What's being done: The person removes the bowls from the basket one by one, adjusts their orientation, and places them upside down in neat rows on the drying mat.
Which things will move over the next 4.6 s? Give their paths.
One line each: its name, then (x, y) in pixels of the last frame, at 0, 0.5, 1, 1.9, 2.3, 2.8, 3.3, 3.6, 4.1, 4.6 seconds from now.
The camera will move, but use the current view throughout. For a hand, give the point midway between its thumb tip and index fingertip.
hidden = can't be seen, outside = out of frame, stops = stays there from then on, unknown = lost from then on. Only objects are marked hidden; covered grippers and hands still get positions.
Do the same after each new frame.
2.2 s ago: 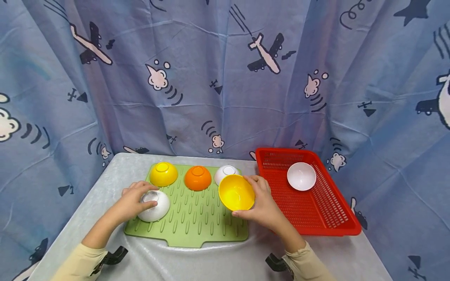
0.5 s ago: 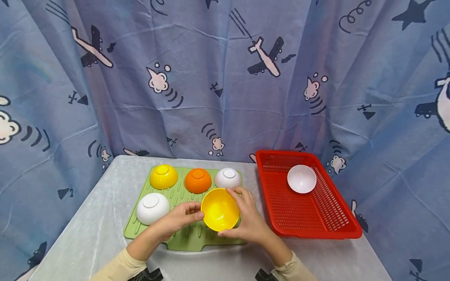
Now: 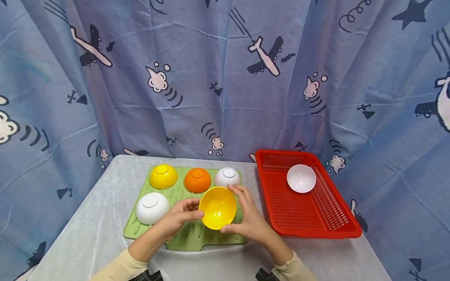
yellow plastic bowl: (218, 208) (211, 200) (214, 207) (213, 204) (211, 206) (201, 199) (194, 197) (192, 200) (193, 206) (193, 206)
left hand: (214, 208) (211, 206) (214, 212) (209, 204) (208, 206) (198, 198) (193, 195) (192, 198) (191, 204) (191, 206)
right hand: (231, 206) (235, 199) (231, 203) (230, 203) (226, 206) (217, 200) (210, 198) (209, 201) (209, 205) (208, 207)

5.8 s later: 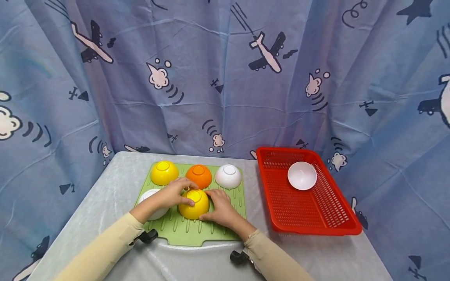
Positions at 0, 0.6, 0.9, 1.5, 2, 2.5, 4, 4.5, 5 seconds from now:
white plastic bowl: (302, 176) (302, 176) (302, 176) (302, 176) (301, 176) (298, 176) (296, 166) (285, 169) (268, 179)
right hand: (210, 203) (226, 203) (263, 188) (299, 173) (305, 174) (306, 175) (304, 168) (292, 170) (276, 180)

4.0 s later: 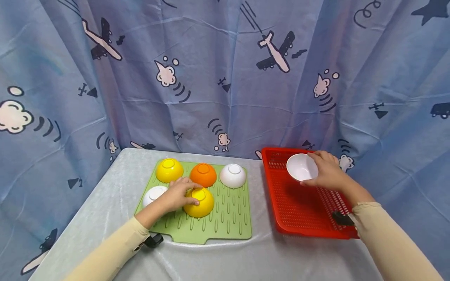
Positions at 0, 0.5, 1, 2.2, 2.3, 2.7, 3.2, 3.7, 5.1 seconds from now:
white plastic bowl: (302, 168) (291, 170) (275, 180) (237, 203) (236, 203) (232, 205) (229, 201) (224, 194) (226, 198)
left hand: (209, 195) (208, 194) (208, 195) (224, 201) (225, 203) (226, 207) (225, 200) (224, 200) (222, 196)
right hand: (310, 169) (299, 171) (282, 181) (245, 203) (244, 205) (240, 207) (241, 204) (245, 196) (242, 200)

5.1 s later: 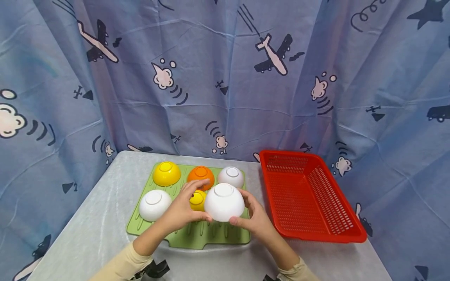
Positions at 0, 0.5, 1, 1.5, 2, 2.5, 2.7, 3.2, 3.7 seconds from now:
left hand: (220, 200) (220, 202) (219, 203) (219, 205) (227, 203) (228, 199) (228, 199) (228, 203) (229, 206)

